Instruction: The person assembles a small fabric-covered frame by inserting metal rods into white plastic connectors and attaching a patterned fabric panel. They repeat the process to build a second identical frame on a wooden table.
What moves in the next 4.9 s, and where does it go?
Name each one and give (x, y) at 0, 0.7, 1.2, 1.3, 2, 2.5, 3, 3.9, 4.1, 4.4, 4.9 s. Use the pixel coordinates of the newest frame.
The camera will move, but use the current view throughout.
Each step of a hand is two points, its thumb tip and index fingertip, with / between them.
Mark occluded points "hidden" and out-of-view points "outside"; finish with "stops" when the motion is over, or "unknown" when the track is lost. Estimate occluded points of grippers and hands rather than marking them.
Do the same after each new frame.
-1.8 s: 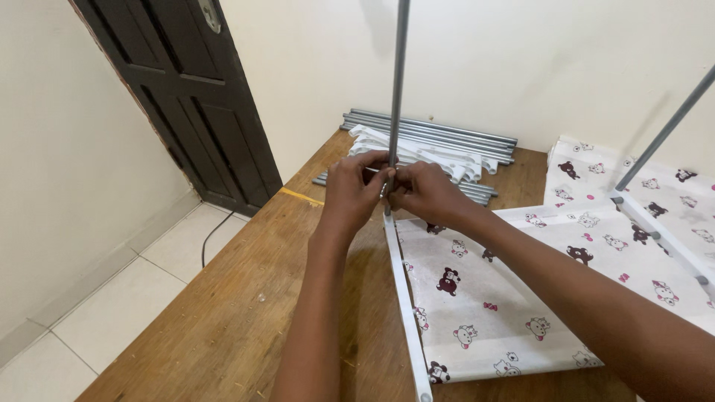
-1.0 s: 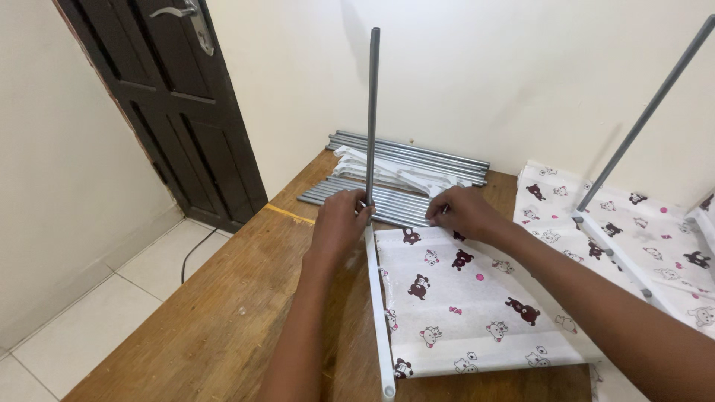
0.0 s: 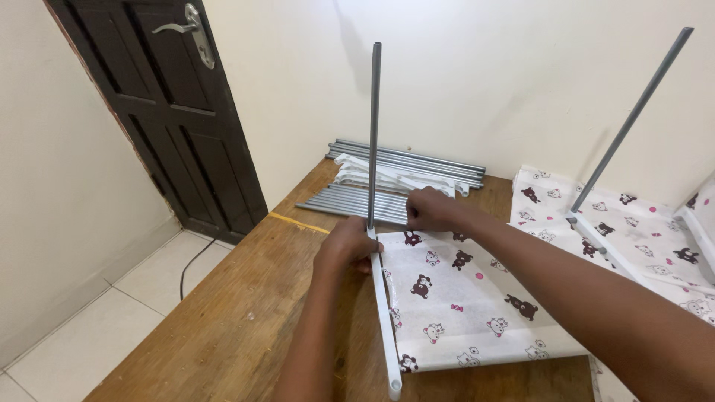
fabric-covered shelf frame: (483, 296) (515, 286) (522, 309) (522, 309) (522, 309) (522, 309) (522, 309) (526, 289) (520, 287) (507, 281) (500, 282)
gray metal rod: (373, 136) (382, 123) (399, 122) (399, 122) (399, 122) (399, 122) (399, 122) (405, 164) (399, 163) (384, 157) (369, 148)
gray metal rod: (385, 220) (496, 154) (390, 220) (382, 228) (369, 245) (372, 238) (364, 236) (403, 336) (409, 341) (401, 334) (392, 313)
left hand: (380, 247)/(373, 237) (371, 209)/(370, 207) (386, 249)/(379, 220) (385, 260)/(375, 232) (389, 267)/(380, 239) (398, 278)/(342, 218) outside outside outside outside outside
right hand: (414, 221)/(417, 221) (440, 229)/(438, 223) (370, 328)/(373, 323) (371, 334)/(374, 330) (372, 349)/(372, 338) (384, 338)/(375, 315) outside outside outside outside outside

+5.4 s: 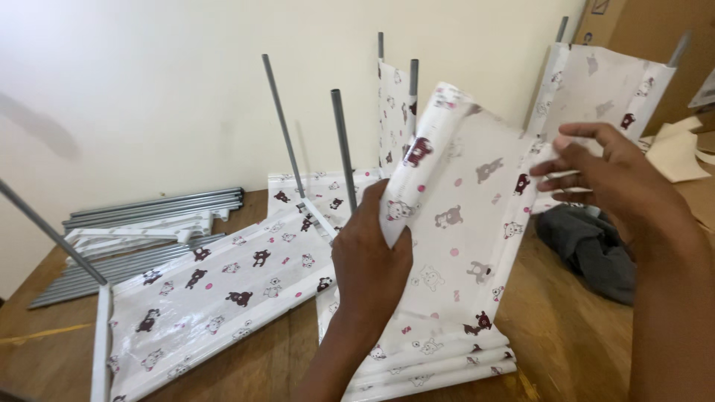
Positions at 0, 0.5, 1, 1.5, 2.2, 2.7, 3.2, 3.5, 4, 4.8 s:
bear-print fabric panel: (464, 218) (233, 131) outside outside outside outside outside outside outside outside
left hand: (399, 230)/(387, 187) (128, 167)/(140, 148) unknown
right hand: (561, 142)/(571, 138) (354, 188)/(367, 168) outside outside outside outside outside outside outside outside

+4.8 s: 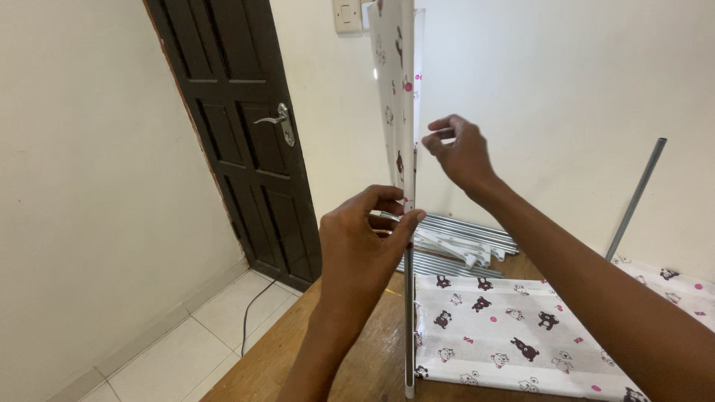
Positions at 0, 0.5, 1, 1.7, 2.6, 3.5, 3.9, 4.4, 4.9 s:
fabric-covered shelf frame: (514, 335) (514, 335) (514, 335) (514, 335) (514, 335) (514, 335) (514, 335) (531, 338) (559, 346)
bear-print fabric panel: (400, 123) (403, 163) (396, 197) (407, 232) (422, 276) stops
left hand: (420, 215)/(404, 196) (412, 260)/(400, 255) (411, 274)/(399, 278) (414, 270)/(401, 269) (424, 262)/(407, 247) outside outside outside outside
right hand: (424, 139)/(431, 131) (413, 181)/(413, 178) (407, 172)/(409, 169) (413, 191)/(414, 188) (430, 205)/(430, 195) outside outside outside outside

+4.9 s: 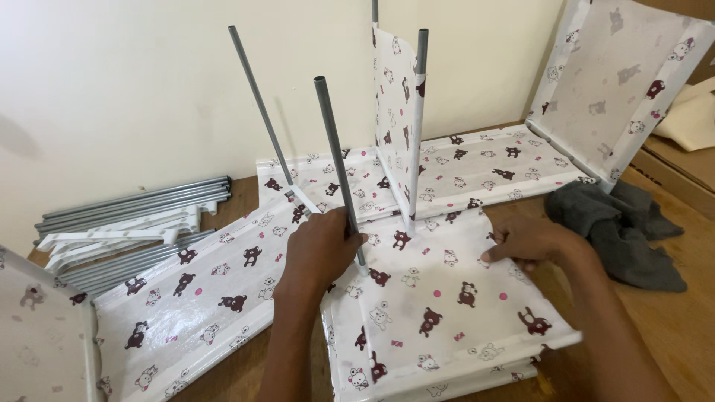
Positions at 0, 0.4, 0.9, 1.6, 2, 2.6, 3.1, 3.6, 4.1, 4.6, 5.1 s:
fabric-covered shelf frame: (218, 293) (223, 286) (215, 266) stops
bear-print fabric panel: (452, 296) (522, 277) (551, 190) (498, 102) (444, 47) outside outside outside outside outside outside
left hand: (363, 238)/(349, 237) (384, 254)/(360, 270) (477, 291)/(448, 180) (399, 171)/(402, 179) (364, 146)/(372, 168) (223, 41)/(216, 31) outside (224, 5)/(220, 10) (217, 1)/(219, 7) (237, 28)/(230, 15) (266, 18)/(243, 6)
right hand: (486, 260)/(504, 254) (556, 224)/(570, 222) (633, 123)/(623, 131) (571, 154)/(584, 153) (520, 147)/(528, 124) outside outside outside outside outside (295, 22)/(300, 3)

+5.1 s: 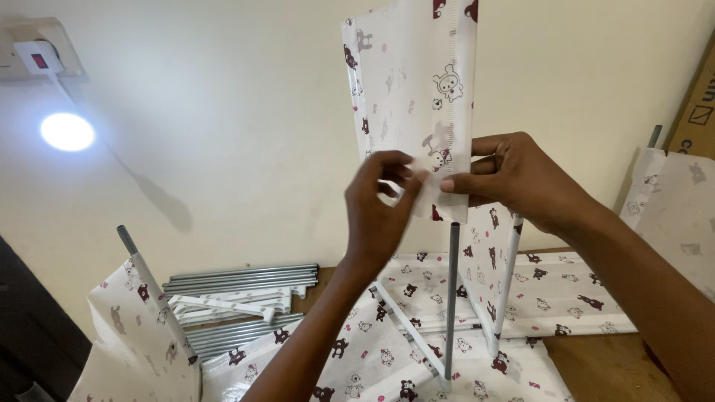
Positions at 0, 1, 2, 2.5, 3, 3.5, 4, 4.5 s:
bear-print fabric panel: (413, 100) (411, 104) (419, 136) (411, 175) (411, 223) (414, 234) (420, 258) (407, 282)
left hand: (423, 177)/(405, 166) (461, 213)/(444, 161) (368, 170)/(366, 166) (363, 179)/(363, 173) (367, 184)/(366, 181) (362, 182)/(362, 175) (366, 202)/(365, 198) (364, 247)/(341, 234)
right hand: (448, 185)/(446, 166) (455, 198)/(450, 169) (456, 247)/(459, 237) (439, 246)/(455, 246) (441, 250)/(451, 232) (442, 241)/(458, 245) (446, 280)/(459, 273) (438, 320)/(449, 295)

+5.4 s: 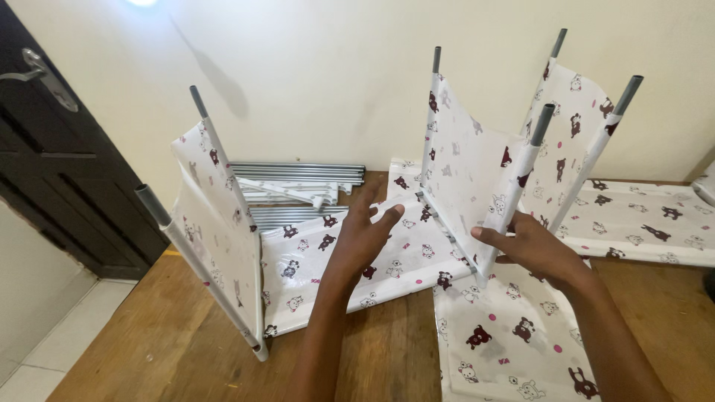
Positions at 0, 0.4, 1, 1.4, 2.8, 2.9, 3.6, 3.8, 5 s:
fabric-covered shelf frame: (363, 259) (370, 260) (398, 207) (408, 198) outside outside outside outside outside
bear-print fabric panel: (218, 232) (215, 234) (254, 125) (245, 106) outside outside outside outside outside
bear-print fabric panel: (471, 179) (480, 169) (570, 129) (651, 112) outside outside outside outside outside
left hand: (402, 207)/(380, 178) (381, 200)/(360, 168) (259, 201)/(233, 185) (237, 184)/(224, 183) outside outside outside outside (545, 198)/(535, 122)
right hand: (474, 231)/(488, 224) (488, 224)/(492, 236) (563, 192)/(559, 206) (608, 190)/(606, 217) outside outside outside unknown

